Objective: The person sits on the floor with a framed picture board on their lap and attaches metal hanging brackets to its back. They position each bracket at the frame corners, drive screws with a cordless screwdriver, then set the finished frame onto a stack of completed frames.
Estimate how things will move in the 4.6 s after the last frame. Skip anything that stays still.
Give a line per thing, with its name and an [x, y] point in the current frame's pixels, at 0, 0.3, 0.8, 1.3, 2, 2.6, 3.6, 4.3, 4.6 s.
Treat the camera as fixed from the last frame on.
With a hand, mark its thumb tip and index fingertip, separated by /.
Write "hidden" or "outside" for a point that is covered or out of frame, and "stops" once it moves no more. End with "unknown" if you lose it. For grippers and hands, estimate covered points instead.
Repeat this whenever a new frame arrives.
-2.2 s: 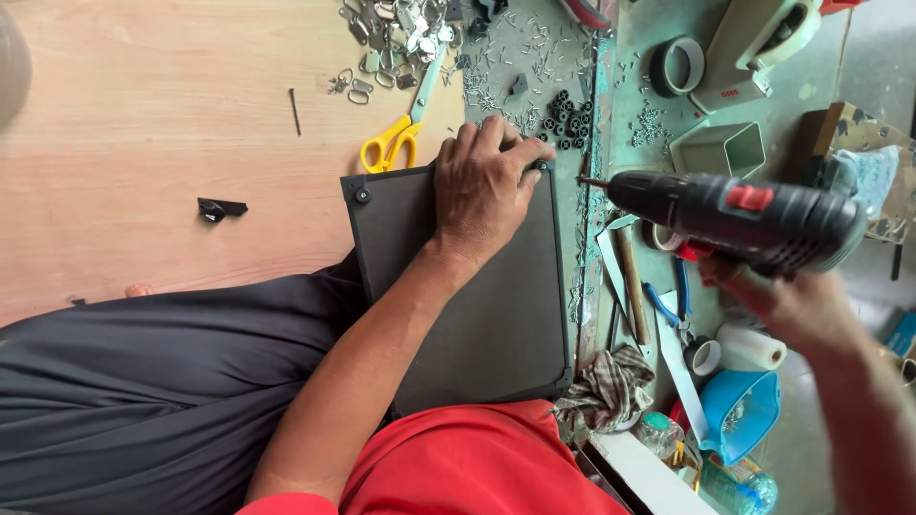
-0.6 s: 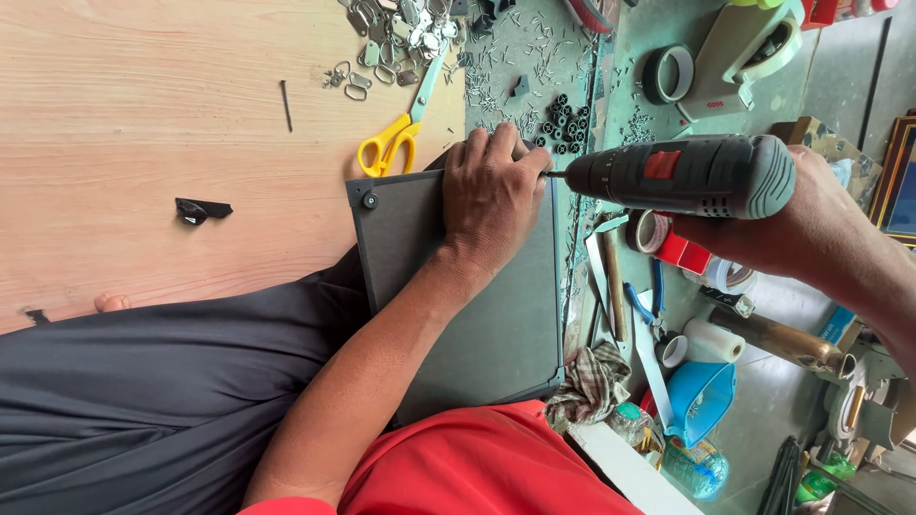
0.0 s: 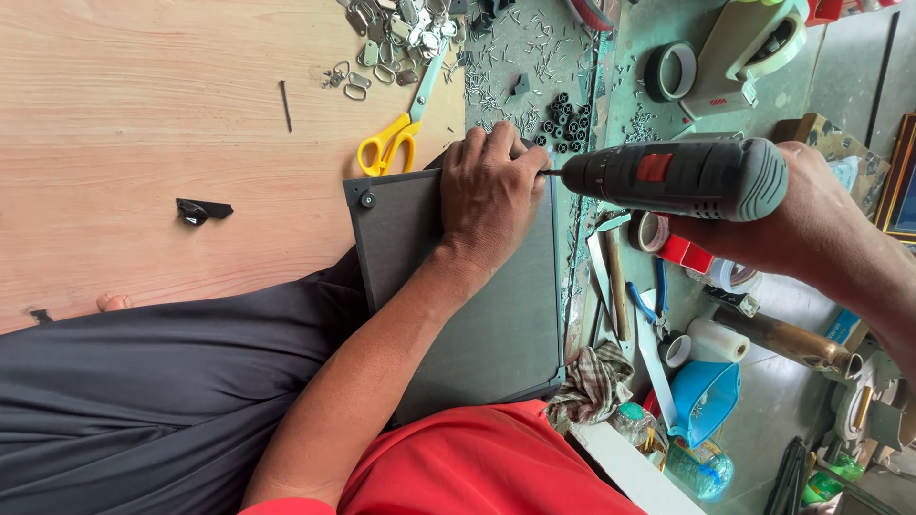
cordless screwdriver: [673, 179] [678, 184] [600, 317] [565, 320] stops
framed picture with dark backing: [461, 289] [462, 291] [453, 207] outside outside outside stops
framed picture with dark backing: hidden hidden hidden outside outside outside [542, 342] [599, 345] [591, 343]
small black round foot: hidden hidden hidden hidden hidden hidden hidden [576, 164] [539, 200]
left hand: [542, 182]/[540, 164] [540, 179]/[539, 164] [411, 45]/[376, 26] outside [256, 61]/outside [433, 42]/outside [428, 314]/[493, 278] [534, 242]/[550, 174] [535, 238]/[547, 171]
right hand: [674, 224]/[682, 191] [670, 232]/[678, 198] [591, 328]/[612, 299] [578, 308]/[587, 280] outside [579, 17]/outside [548, 266]/[561, 231] [575, 165]/[575, 162] [538, 202]/[552, 207]

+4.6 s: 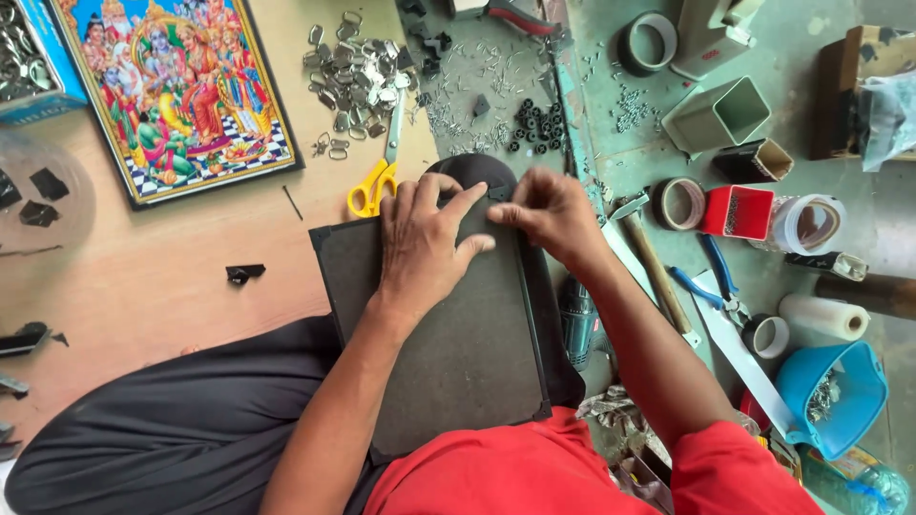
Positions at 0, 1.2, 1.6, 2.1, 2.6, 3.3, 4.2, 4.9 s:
cordless screwdriver: [577, 320] [577, 320] [577, 320] [577, 320] [577, 320] [586, 331] [586, 208] [542, 201]
framed picture with dark backing: [437, 326] [406, 325] [392, 330] [379, 330] [382, 332] [359, 341] [337, 313] [333, 309]
left hand: [492, 246]/[481, 185] [490, 219]/[479, 191] [488, 220]/[477, 193] [489, 219]/[477, 191] [487, 221]/[477, 194] [491, 221]/[492, 201] [490, 212]/[492, 200] [488, 210]/[493, 199]
right hand: [491, 214]/[510, 214] [618, 159]/[627, 162] [515, 204]/[510, 200] [501, 208]/[498, 207] [497, 207]/[506, 205] [612, 363]/[612, 307] [651, 251]/[638, 205] [627, 244]/[612, 198]

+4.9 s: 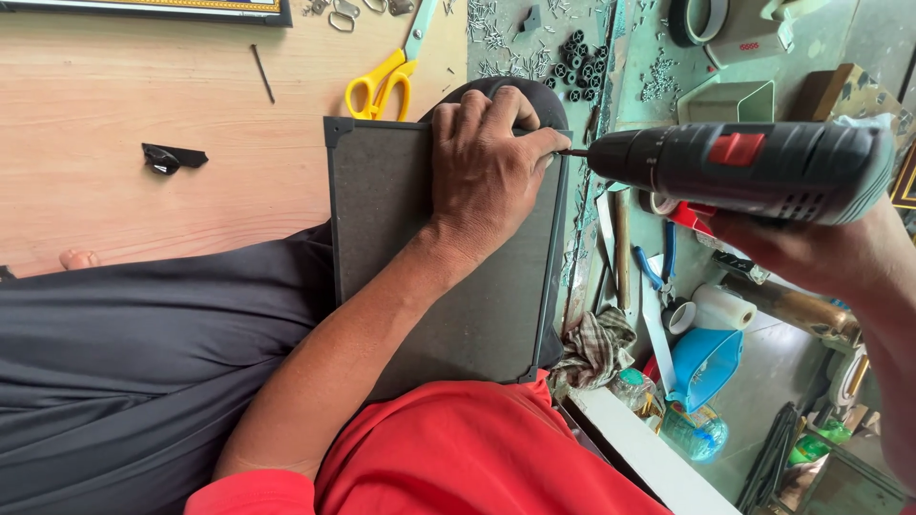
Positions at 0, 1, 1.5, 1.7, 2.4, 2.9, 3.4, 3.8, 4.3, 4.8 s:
cordless screwdriver: [744, 172] [690, 174] [685, 175] [684, 176] [615, 307] [592, 324] stops
framed picture with dark backing: [444, 255] [446, 254] [445, 254] [445, 253] [462, 288] [432, 272] [439, 271] [435, 269] stops
small black round foot: hidden hidden hidden hidden [571, 166] [568, 336] [576, 333] stops
small black round foot: hidden hidden hidden hidden hidden hidden [556, 103] [538, 166] [544, 148] [547, 147]
left hand: [546, 153]/[562, 142] [539, 149]/[549, 138] [540, 149]/[548, 138] [540, 151]/[548, 138] [401, 201]/[330, 143] [526, 181]/[551, 129] [521, 179]/[544, 128] [521, 178]/[543, 126] [538, 163]/[533, 126] [539, 164]/[533, 127]
right hand: [708, 231]/[708, 178] [699, 229]/[708, 186] [695, 226]/[706, 187] [689, 226]/[698, 186] [608, 309]/[623, 285] [563, 158]/[572, 134] [550, 105]/[561, 100] [553, 172]/[554, 159] [714, 160]/[718, 159] [685, 220]/[689, 210]

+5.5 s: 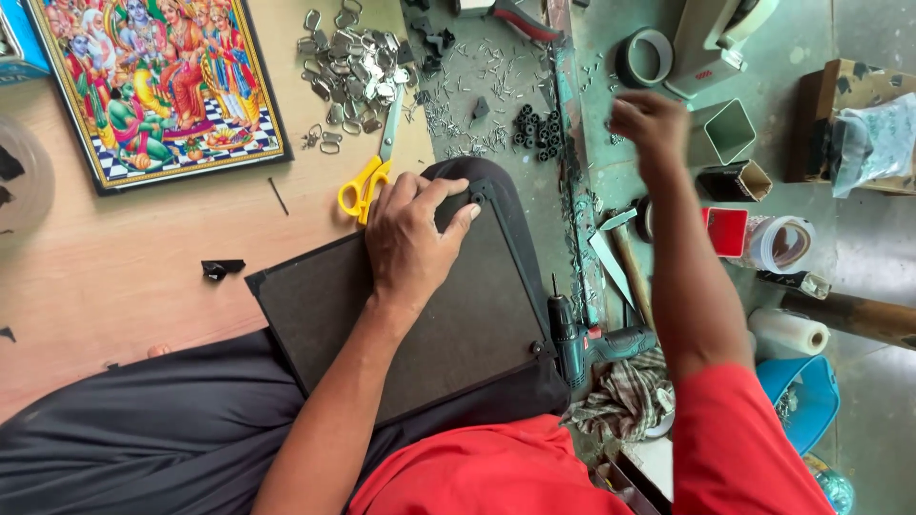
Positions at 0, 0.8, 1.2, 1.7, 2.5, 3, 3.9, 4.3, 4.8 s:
left hand: [476, 212]/[460, 185] [471, 206]/[465, 173] [472, 202]/[462, 175] [473, 203]/[462, 174] [472, 202]/[470, 182] [471, 204]/[457, 163] [475, 205]/[466, 159] [478, 202]/[469, 170] [478, 201]/[468, 171]
right hand: [622, 103]/[620, 97] [568, 158]/[557, 147] [495, 186]/[496, 185] [486, 189]/[499, 184] [596, 363]/[581, 305] [486, 199]/[482, 178] [572, 174]/[574, 165] [615, 125]/[616, 117] [605, 94]/[609, 93]

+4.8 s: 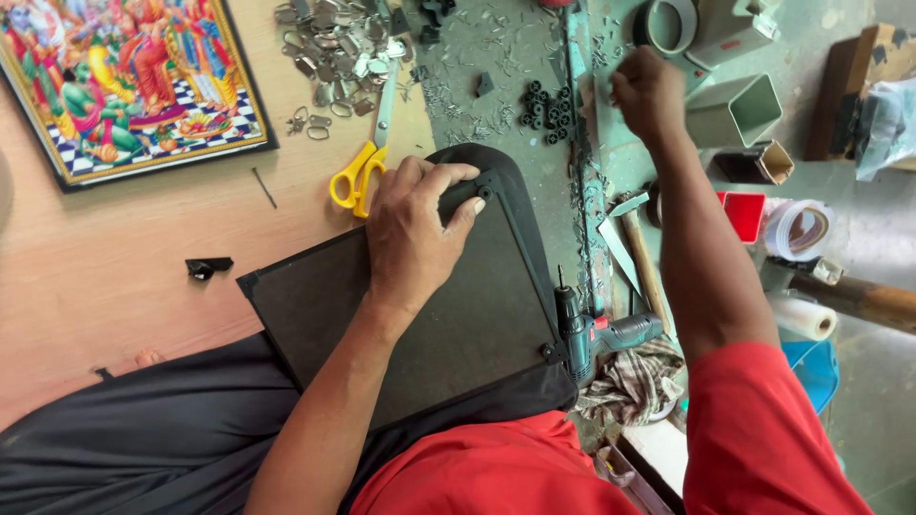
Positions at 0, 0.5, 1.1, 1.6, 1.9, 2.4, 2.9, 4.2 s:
cordless screwdriver: [575, 332] [575, 332] [575, 332] [575, 332] [572, 353] [644, 273] [602, 224] [572, 217]
small black round foot: [545, 349] [553, 346] [556, 344] [555, 342] [557, 346] [559, 347] [557, 347] [562, 334]
left hand: [480, 203]/[470, 171] [479, 203]/[469, 174] [479, 202]/[467, 173] [479, 202]/[480, 171] [481, 208]/[481, 184] [483, 206]/[485, 189] [482, 203]/[486, 184] [483, 200]/[478, 183]
right hand: [615, 76]/[619, 74] [523, 181]/[521, 181] [491, 191]/[505, 185] [625, 334]/[616, 302] [594, 360]/[587, 302] [688, 295]/[673, 244] [638, 265]/[632, 216] [611, 251]/[609, 206]

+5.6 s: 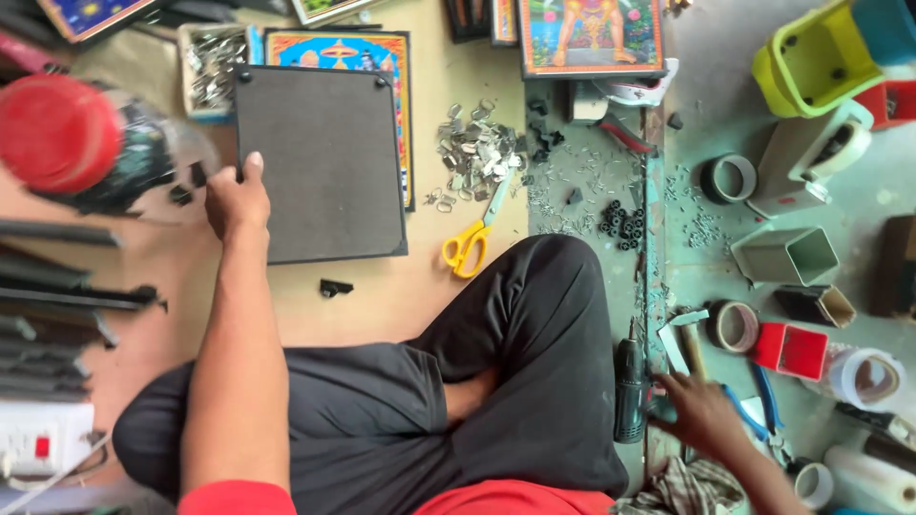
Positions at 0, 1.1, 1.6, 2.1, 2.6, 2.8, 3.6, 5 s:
framed picture with dark backing: [321, 163] [335, 132] stops
framed picture with dark backing: [591, 31] [607, 9] [531, 295] [508, 366] [501, 360] [492, 355] [498, 356] [470, 364]
small black round foot: [381, 82] [384, 42] [384, 42] hidden hidden hidden hidden hidden
small black round foot: [245, 76] [259, 33] hidden hidden hidden hidden hidden hidden
small black round foot: hidden hidden hidden hidden [621, 257] [626, 259] [574, 288] [566, 291]
left hand: [255, 153]/[247, 182] [261, 115]/[244, 102] [341, 168]/[405, 142] [446, 288]/[437, 272] [568, 319]/[575, 271] [569, 323]/[577, 273] [568, 301]/[569, 274] [563, 302]/[559, 275]
right hand: [649, 412]/[652, 366] [599, 46]/[587, 55] [657, 287]/[648, 283] [627, 349]/[622, 335] [618, 261]/[626, 257] [628, 264]/[631, 262] [658, 237]/[658, 236] [583, 294]/[582, 295]

